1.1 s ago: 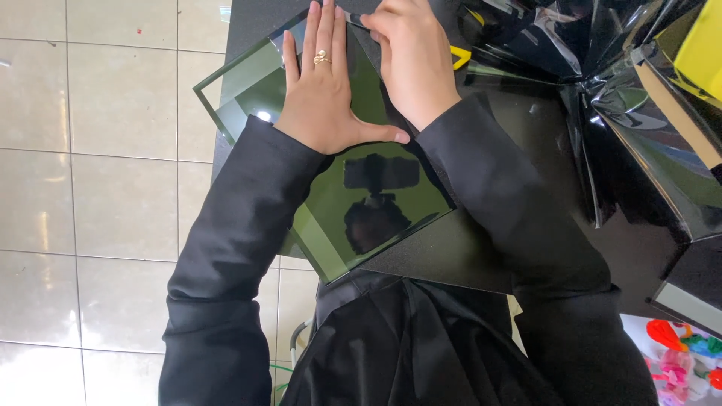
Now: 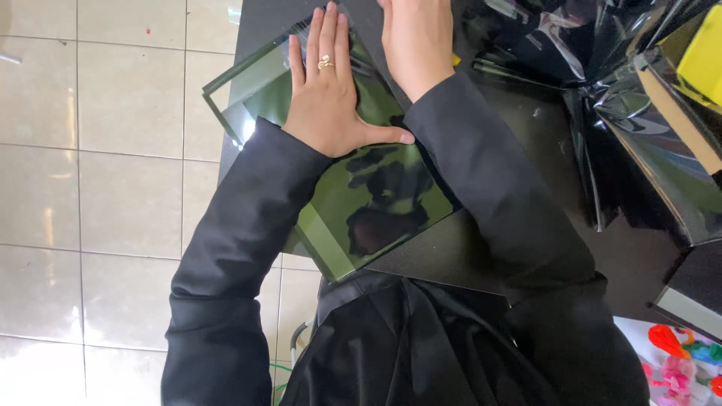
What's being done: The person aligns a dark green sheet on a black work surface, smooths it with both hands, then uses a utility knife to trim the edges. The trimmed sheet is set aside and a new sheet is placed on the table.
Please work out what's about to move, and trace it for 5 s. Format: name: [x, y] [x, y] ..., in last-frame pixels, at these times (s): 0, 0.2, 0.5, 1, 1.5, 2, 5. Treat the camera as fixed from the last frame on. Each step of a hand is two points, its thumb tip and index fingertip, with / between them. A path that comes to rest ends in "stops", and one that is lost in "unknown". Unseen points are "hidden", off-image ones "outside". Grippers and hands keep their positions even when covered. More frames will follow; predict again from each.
black and yellow utility knife: hidden hidden [392, 16] [403, 44] stops
glossy dark green film sheet: [336, 149] [330, 155] [331, 165] [329, 165] [329, 162] [330, 165] outside
left hand: [415, 140]/[338, 18] [411, 145]/[335, 21] [408, 153]/[339, 36] [353, 88]/[319, 22] [359, 90]/[328, 26] [356, 93]/[326, 44] [424, 247]/[421, 181]

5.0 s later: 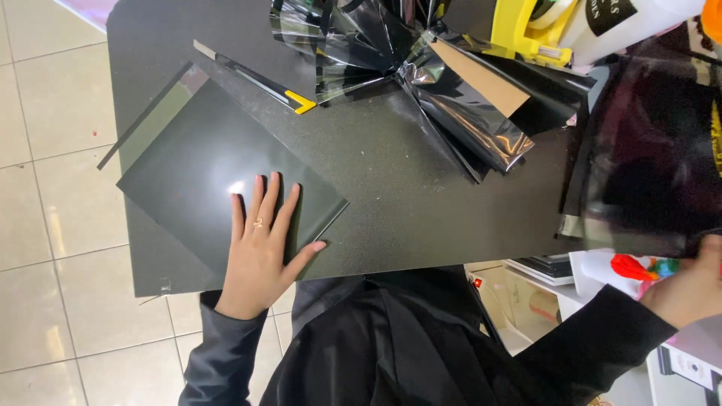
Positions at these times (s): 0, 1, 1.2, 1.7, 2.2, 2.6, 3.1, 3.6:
glossy dark green film sheet: [654, 164] [563, 179] stops
dark green film sheet: [231, 180] [241, 212] [235, 216] [245, 218] [240, 224] [238, 224] [238, 225] [248, 222]
left hand: [323, 243]/[297, 186] [332, 324]/[330, 253] [246, 310]/[249, 252] [252, 124]/[224, 85] [252, 130]/[240, 106] [255, 125]/[236, 83] [254, 129]/[242, 87] [254, 131]/[246, 101]

